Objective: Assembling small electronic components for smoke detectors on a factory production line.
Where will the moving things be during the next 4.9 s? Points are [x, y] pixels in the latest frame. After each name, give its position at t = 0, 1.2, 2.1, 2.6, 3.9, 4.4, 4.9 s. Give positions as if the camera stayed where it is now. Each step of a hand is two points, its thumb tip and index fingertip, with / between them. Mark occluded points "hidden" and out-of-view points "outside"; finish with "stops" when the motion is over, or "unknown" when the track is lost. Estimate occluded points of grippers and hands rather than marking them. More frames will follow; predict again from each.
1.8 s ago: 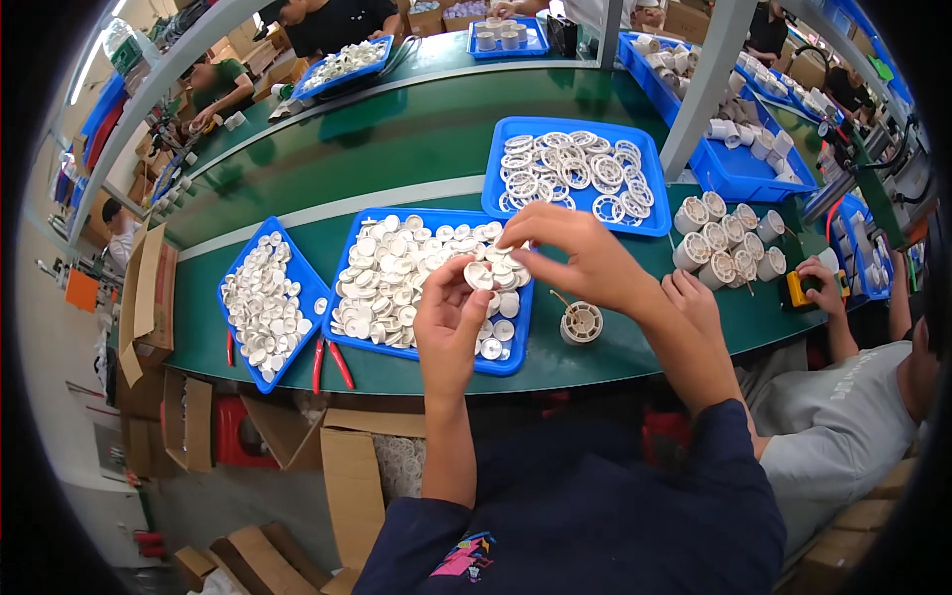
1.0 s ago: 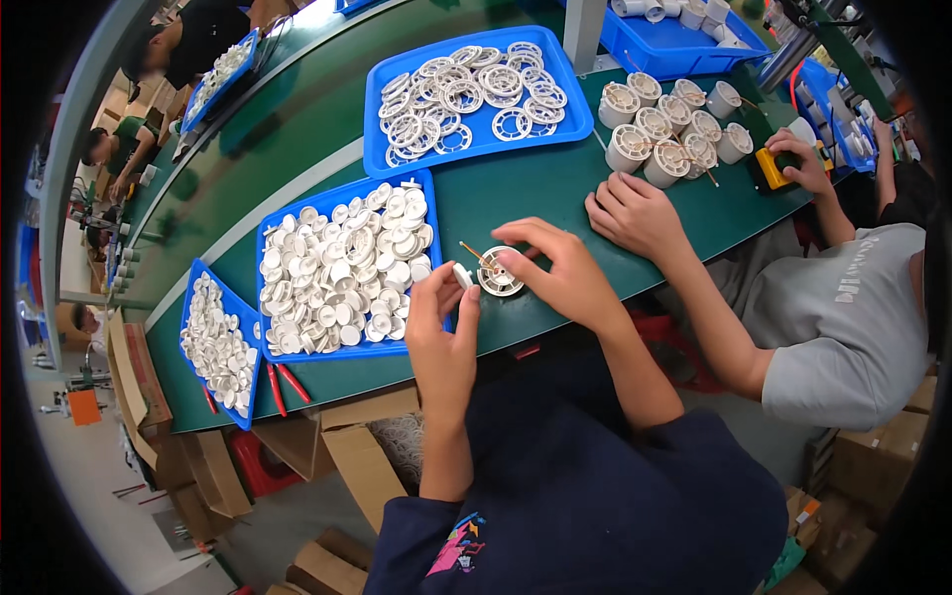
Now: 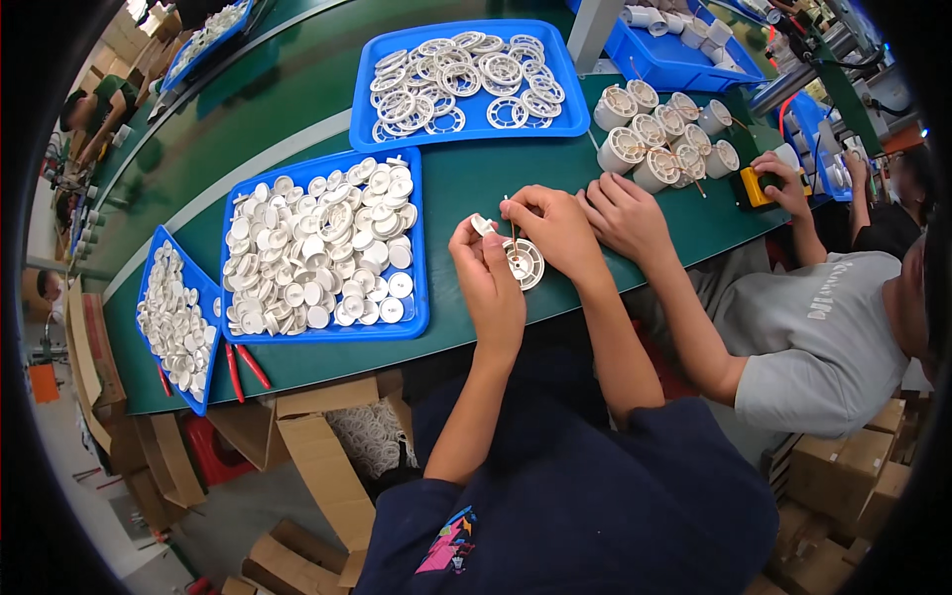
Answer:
white cylindrical housing with wire: [521, 265] [520, 267] [520, 271] [528, 267] [532, 268] [618, 229] [625, 218]
white cylindrical housing with wire: [620, 149] [620, 149] [620, 149] [620, 149] [620, 149] [620, 149] [527, 229]
small white plastic disc: [483, 226] [519, 263] [518, 267] [528, 266] [531, 270] [616, 230] hidden
white slotted plastic ring: hidden hidden [573, 198] [527, 260] [531, 264] [618, 228] [625, 215]
left hand: [490, 234]/[474, 216] [533, 279]/[504, 235] [537, 292]/[483, 237] [537, 290]/[490, 246] [550, 292]/[505, 250] [633, 260]/[591, 203] [546, 273]/[498, 212]
right hand: [502, 205]/[506, 215] [458, 131]/[471, 124] [560, 220]/[578, 178] [505, 284]/[541, 240] [510, 287]/[544, 250] [638, 180]/[644, 158] [570, 243]/[547, 223]

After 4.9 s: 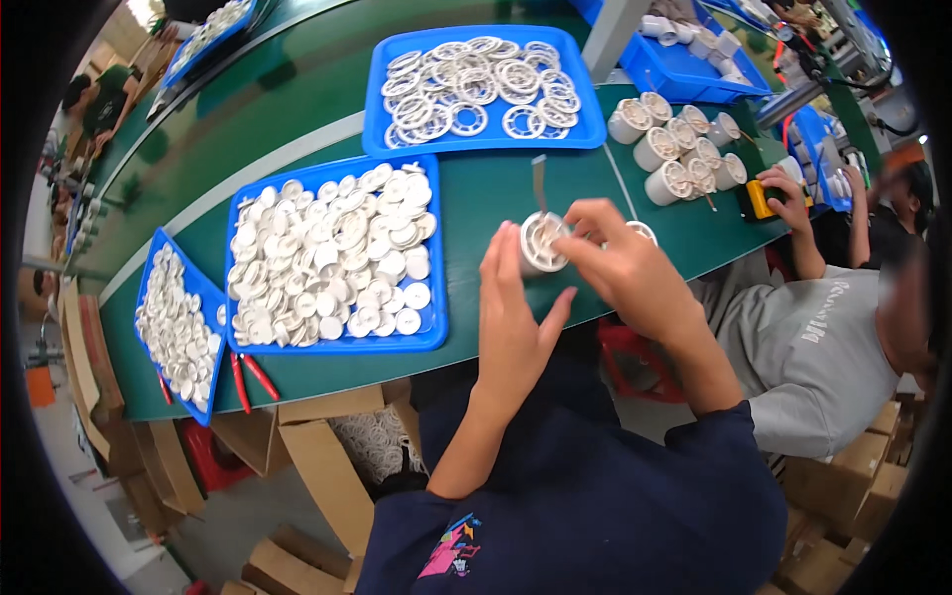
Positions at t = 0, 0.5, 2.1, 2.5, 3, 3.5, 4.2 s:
white cylindrical housing with wire: [543, 244] hidden [543, 272] [548, 273] [545, 273] [548, 274] [600, 235]
small white plastic disc: hidden hidden [536, 263] [547, 271] [543, 271] [546, 272] [600, 235]
white slotted plastic ring: hidden hidden hidden [579, 209] [585, 219] [549, 268] [602, 234]
left hand: [561, 288]/[517, 229] [539, 294]/[503, 257] [551, 292]/[520, 244] [557, 296]/[529, 249] [552, 297]/[526, 255] [543, 296]/[524, 254] [613, 263]/[579, 214]
right hand: [585, 258]/[565, 240] [449, 239]/[428, 225] [513, 159]/[512, 140] [574, 196]/[573, 181] [570, 250]/[583, 199] [536, 298]/[552, 245] [579, 160]/[582, 134]

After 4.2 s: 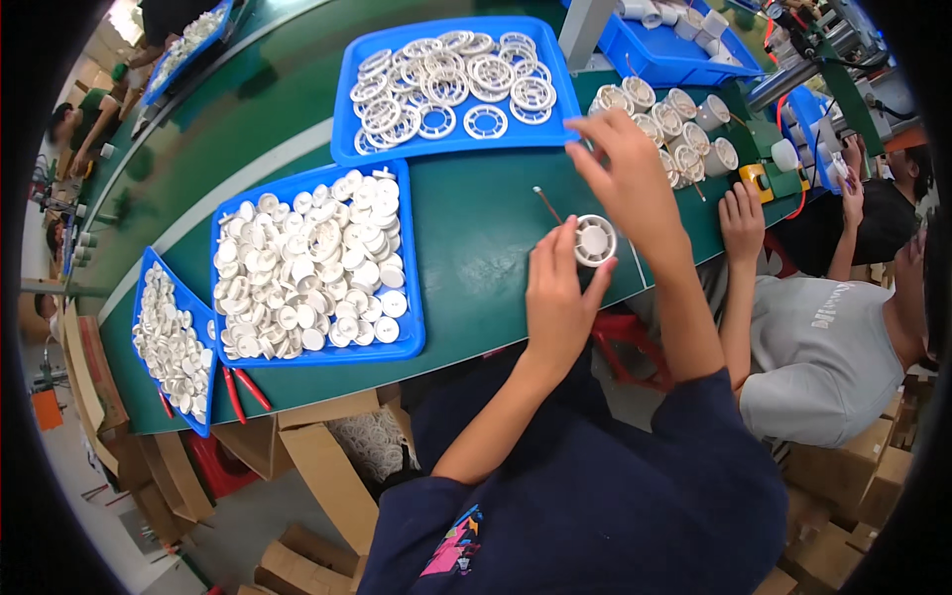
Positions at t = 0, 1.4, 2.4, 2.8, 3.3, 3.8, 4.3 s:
white cylindrical housing with wire: hidden hidden [482, 243] [482, 299] [481, 302] [487, 310] [491, 314]
white slotted plastic ring: hidden [528, 142] [528, 221] [479, 260] [489, 236] stops
left hand: [609, 267]/[571, 218] [503, 295]/[495, 272] [521, 286]/[454, 232] [513, 309]/[458, 264] [509, 314]/[466, 275] [510, 325]/[468, 283] [513, 328]/[470, 286]
right hand: [570, 161]/[574, 134] [512, 139]/[522, 130] [496, 206]/[509, 200] [462, 256]/[474, 253] [461, 226]/[472, 208] [405, 224]/[401, 211] [489, 290]/[480, 279]

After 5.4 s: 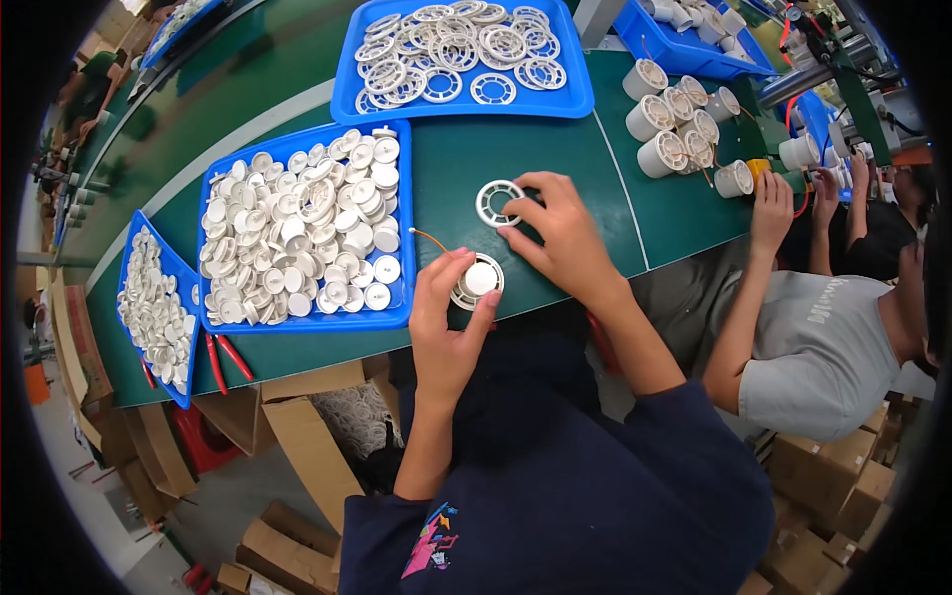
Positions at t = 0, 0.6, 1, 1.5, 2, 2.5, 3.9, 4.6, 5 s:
white cylindrical housing with wire: [476, 283] [475, 286] [499, 284] [497, 284] [625, 225] stops
white cylindrical housing with wire: [662, 153] [662, 153] [662, 153] [662, 153] [662, 153] [665, 159] [512, 251] [502, 255] [498, 257]
small white plastic disc: [479, 278] [475, 283] [498, 279] [497, 281] [627, 223] stops
small white plastic disc: hidden hidden hidden hidden hidden hidden [388, 238] [508, 247] [489, 254]
white slotted plastic ring: [500, 204] [545, 233] [498, 279] [497, 281] [627, 223] stops
left hand: [493, 293]/[468, 256] [501, 308]/[452, 253] [519, 295]/[470, 259] [523, 296]/[471, 260] [637, 255]/[608, 196] [571, 315]/[539, 249] [526, 281]/[490, 229] [522, 270]/[484, 224] [521, 271]/[480, 224]
right hand: [507, 236]/[510, 215] [532, 267]/[550, 201] [483, 308]/[504, 249] [479, 310]/[507, 250] [664, 208]/[673, 185] [668, 187]/[671, 168] [404, 239]/[405, 221] [518, 241]/[511, 232] [493, 187]/[487, 179]

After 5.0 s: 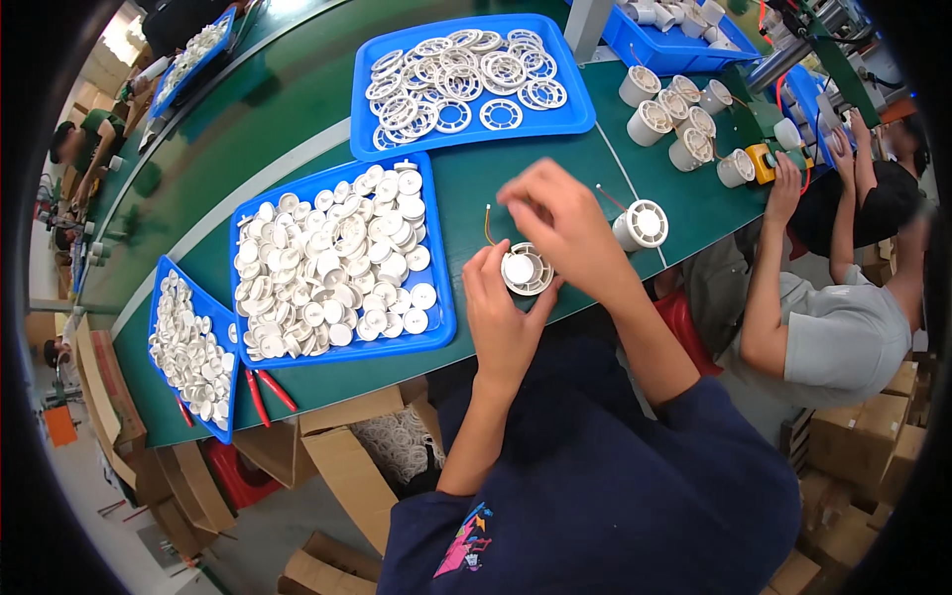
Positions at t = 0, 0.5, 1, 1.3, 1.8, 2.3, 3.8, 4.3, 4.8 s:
white cylindrical housing with wire: [527, 269] [527, 268] [529, 271] [534, 268] [530, 270] [531, 268] [588, 235] [646, 215] [646, 215]
white cylindrical housing with wire: [649, 122] [649, 122] [649, 122] [649, 122] [649, 122] [649, 122] [649, 122] [654, 120] [579, 159]
small white plastic disc: [518, 268] [525, 263] [520, 265] [524, 264] [521, 267] [519, 268] [571, 241] [637, 210] [637, 210]
white slotted plastic ring: [452, 115] [453, 114] [453, 114] [469, 99] [510, 181] [543, 228] [572, 240] [637, 210] [637, 210]
left hand: [549, 281]/[507, 241] [524, 270]/[506, 240] [519, 271]/[505, 243] [525, 271]/[509, 242] [509, 273]/[503, 245] [538, 300]/[488, 254] [592, 262]/[554, 220] [557, 255]/[529, 225] [565, 272]/[492, 211]
right hand: [515, 205]/[509, 197] [452, 130]/[458, 120] [447, 130]/[460, 119] [460, 121]/[467, 113] [517, 206]/[519, 185] [533, 251]/[545, 196] [564, 263]/[584, 216] [658, 136]/[666, 117] [608, 188]/[598, 169]

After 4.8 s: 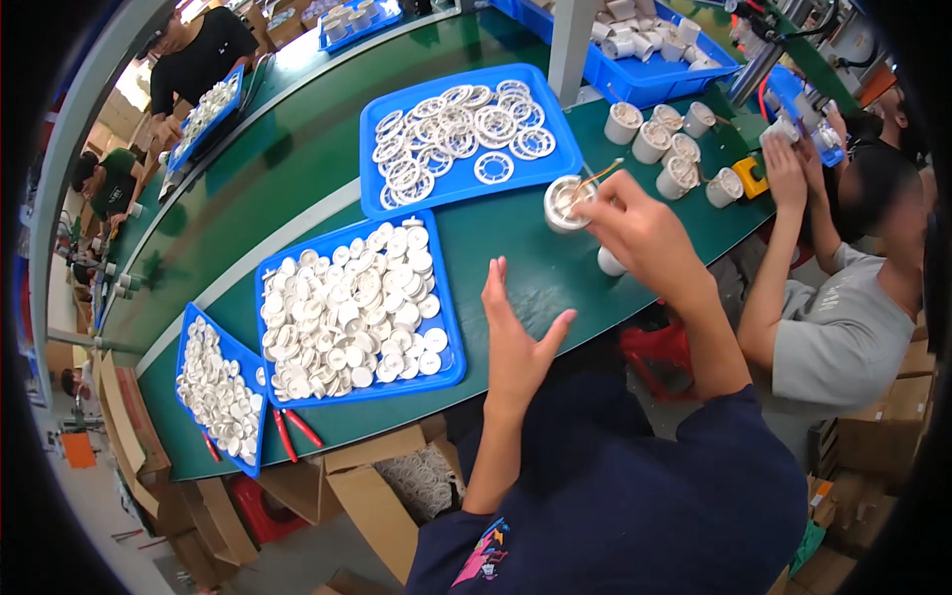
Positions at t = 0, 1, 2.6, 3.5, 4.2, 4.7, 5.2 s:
white cylindrical housing with wire: [568, 205] [523, 301] [523, 300] [523, 301] [523, 300] [528, 307] [533, 308]
white slotted plastic ring: [494, 167] [494, 167] [494, 166] [557, 233] [559, 232] [542, 284] [531, 305]
left hand: [565, 310]/[494, 260] [548, 312]/[509, 274] [547, 311]/[506, 278] [547, 311]/[507, 279] [546, 313]/[508, 271] [552, 322]/[512, 288] [554, 322]/[511, 288]
right hand: [597, 228]/[585, 213] [470, 209]/[477, 205] [493, 199]/[494, 174] [558, 222]/[567, 208] [561, 257]/[557, 215] [543, 308]/[545, 248] [523, 335]/[538, 279]

